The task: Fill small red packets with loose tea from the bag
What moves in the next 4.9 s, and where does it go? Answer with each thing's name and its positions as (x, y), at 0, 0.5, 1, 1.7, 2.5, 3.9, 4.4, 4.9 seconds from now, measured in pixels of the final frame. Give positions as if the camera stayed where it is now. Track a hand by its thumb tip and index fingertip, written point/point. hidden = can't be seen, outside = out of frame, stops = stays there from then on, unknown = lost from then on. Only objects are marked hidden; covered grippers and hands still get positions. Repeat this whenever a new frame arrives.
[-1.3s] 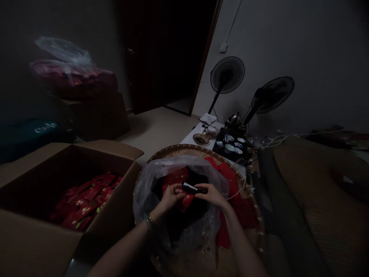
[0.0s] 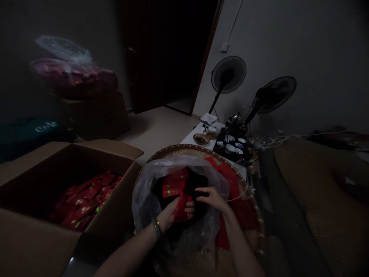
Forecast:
black handheld heat sealer: (200, 194) (201, 190) (189, 201) stops
small red tea packet: (182, 207) (180, 202) (178, 199) (173, 211) (173, 190) (173, 206) (173, 201) (176, 200)
left hand: (189, 197)/(192, 200) (181, 192)/(182, 188) (173, 193)/(173, 187) (166, 193)/(167, 199) (169, 196)/(170, 188) (172, 198)/(175, 200) (170, 201)/(171, 202) (169, 196)/(172, 195)
right hand: (196, 198)/(193, 191) (201, 195)/(200, 184) (183, 193)/(181, 195) (178, 201)/(177, 204) (181, 191)/(178, 191) (181, 193)/(180, 190) (181, 197)/(180, 202) (179, 201)/(177, 200)

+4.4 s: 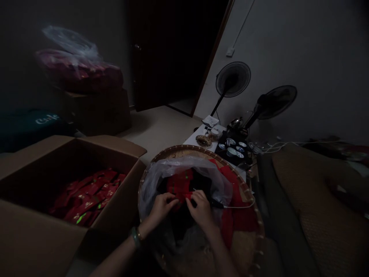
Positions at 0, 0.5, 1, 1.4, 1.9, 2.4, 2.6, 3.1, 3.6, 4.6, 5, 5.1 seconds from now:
left hand: (178, 200)/(178, 202) (178, 195)/(180, 195) (176, 192)/(181, 192) (182, 212)/(188, 193) (177, 205)/(182, 191) (177, 199)/(181, 193) (173, 196)/(179, 191) (171, 195)/(176, 186) (177, 201)/(182, 191) (175, 201)/(179, 187) stops
right hand: (189, 197)/(189, 201) (187, 201)/(185, 200) (193, 196)/(184, 196) (187, 198)/(180, 198) (185, 226)/(182, 206) (188, 221)/(182, 212) (187, 217)/(185, 211) (193, 202)/(186, 203) (191, 195)/(187, 194) (186, 210)/(179, 201) (186, 206)/(181, 196) (186, 206)/(181, 198)

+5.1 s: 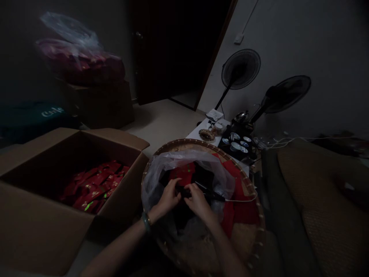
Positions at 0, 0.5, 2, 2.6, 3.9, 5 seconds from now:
left hand: (178, 195)/(182, 180) (178, 195)/(183, 181) (175, 192)/(180, 183) (177, 192)/(181, 182) (184, 205)/(186, 184) (184, 209)/(183, 203)
right hand: (187, 198)/(183, 190) (186, 197)/(183, 193) (191, 206)/(188, 201) (185, 197)/(182, 193) (192, 197)/(187, 196) (189, 195)/(192, 198)

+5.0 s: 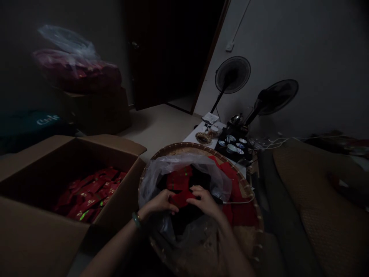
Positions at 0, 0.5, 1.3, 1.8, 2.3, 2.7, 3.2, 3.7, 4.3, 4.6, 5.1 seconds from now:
small red tea packet: (181, 199) (183, 199) (184, 198) (181, 191) (181, 200) (179, 203) (181, 196) (181, 195) (182, 195) (182, 196) (184, 199)
left hand: (181, 213)/(180, 207) (183, 210)/(183, 202) (183, 198)/(183, 200) (181, 193)/(183, 190) (181, 189)/(182, 194) (184, 197)/(182, 197) (186, 204)/(183, 199) (185, 202)/(183, 199) (183, 185)/(183, 187) (182, 185)/(182, 188) (190, 196)/(188, 196)
right hand: (186, 199)/(189, 202) (184, 198)/(184, 200) (186, 195)/(185, 197) (194, 181)/(193, 176) (188, 188)/(186, 184) (183, 187)/(183, 190) (182, 189)/(183, 183) (184, 195)/(185, 194) (184, 190)/(186, 192) (185, 186)/(185, 186) (198, 192)/(197, 183)

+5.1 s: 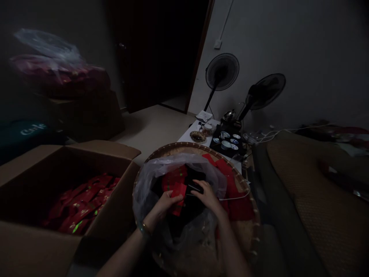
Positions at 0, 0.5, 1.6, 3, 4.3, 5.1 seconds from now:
black handheld heat sealer: (201, 192) (202, 187) (196, 185) (200, 192) (200, 208) (200, 208)
left hand: (184, 196)/(182, 197) (185, 198)/(182, 195) (181, 183)/(184, 181) (179, 186)/(178, 184) unknown
right hand: (192, 192)/(191, 183) (200, 193)/(199, 181) (190, 189)/(188, 182) (199, 200)/(197, 186) (172, 181)/(172, 170) (183, 185)/(181, 181)

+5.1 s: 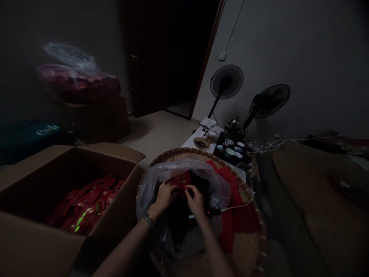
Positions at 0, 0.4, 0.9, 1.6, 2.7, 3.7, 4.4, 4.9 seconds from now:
small red tea packet: (180, 189) (179, 203) (180, 206) (181, 200) (183, 197) (180, 197) (174, 198) (172, 201)
left hand: (177, 193)/(180, 188) (181, 194)/(179, 199) (181, 196)/(178, 201) (178, 198)/(178, 202) (174, 194)/(175, 194) (173, 193)/(176, 188) (172, 201)/(175, 198) (170, 193)/(170, 200)
right hand: (188, 191)/(185, 187) (185, 192)/(185, 181) (186, 193)/(186, 183) (186, 191)/(185, 195) (186, 197)/(185, 198) (187, 192)/(180, 196) (174, 201)/(171, 205) (184, 233)/(173, 217)

